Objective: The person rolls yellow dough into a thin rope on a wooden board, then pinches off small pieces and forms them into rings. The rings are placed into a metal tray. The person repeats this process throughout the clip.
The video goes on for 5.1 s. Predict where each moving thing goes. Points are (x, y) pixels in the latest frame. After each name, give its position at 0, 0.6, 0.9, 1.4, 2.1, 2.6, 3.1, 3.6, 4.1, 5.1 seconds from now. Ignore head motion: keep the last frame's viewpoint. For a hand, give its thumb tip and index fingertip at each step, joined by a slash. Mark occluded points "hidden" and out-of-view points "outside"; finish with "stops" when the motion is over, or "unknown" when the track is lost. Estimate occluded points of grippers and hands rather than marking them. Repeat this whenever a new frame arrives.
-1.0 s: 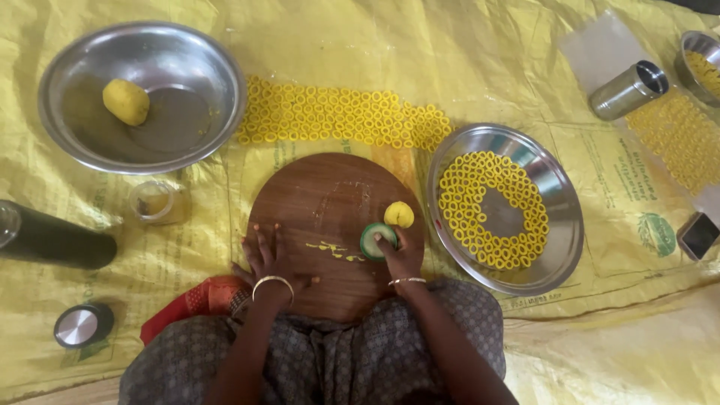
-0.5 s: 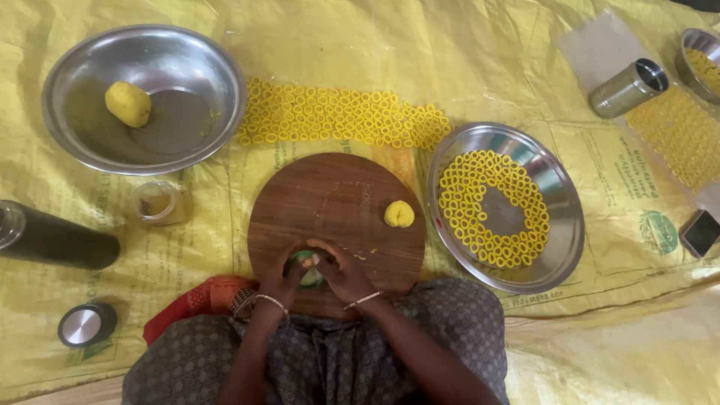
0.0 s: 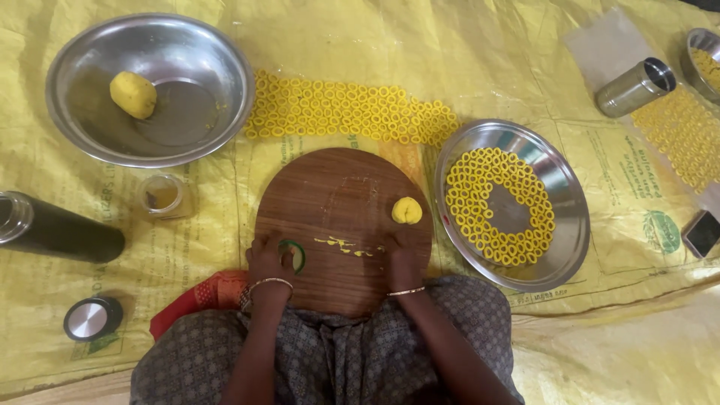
small yellow dough ball: (406, 210) (406, 210) (406, 210) (406, 210) (406, 210) (406, 210) (406, 210) (406, 210) (384, 209) (345, 249)
right hand: (386, 253)/(383, 237) (356, 258)/(362, 241) (359, 256)/(355, 248) (370, 253)/(371, 235) (359, 247)/(357, 244) (316, 249)/(310, 237) (339, 254)/(333, 233) (341, 254)/(331, 239) (378, 216)/(375, 204) (341, 279)/(346, 246)

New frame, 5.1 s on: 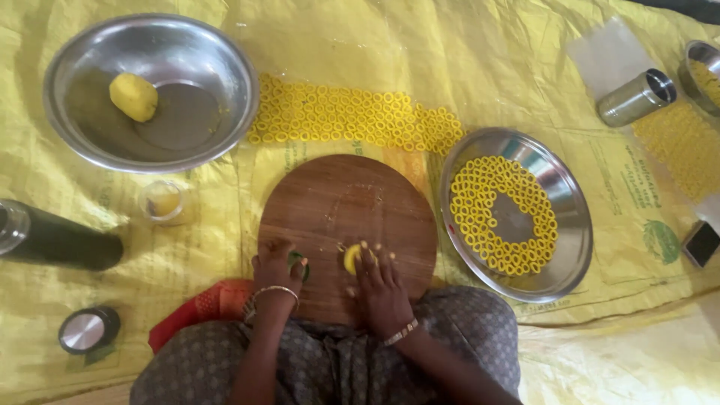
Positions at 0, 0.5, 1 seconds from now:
small yellow dough ball: (356, 259) (333, 214) (345, 249)
right hand: (353, 290)/(358, 257) (308, 182)/(322, 149) (344, 262)/(351, 223)

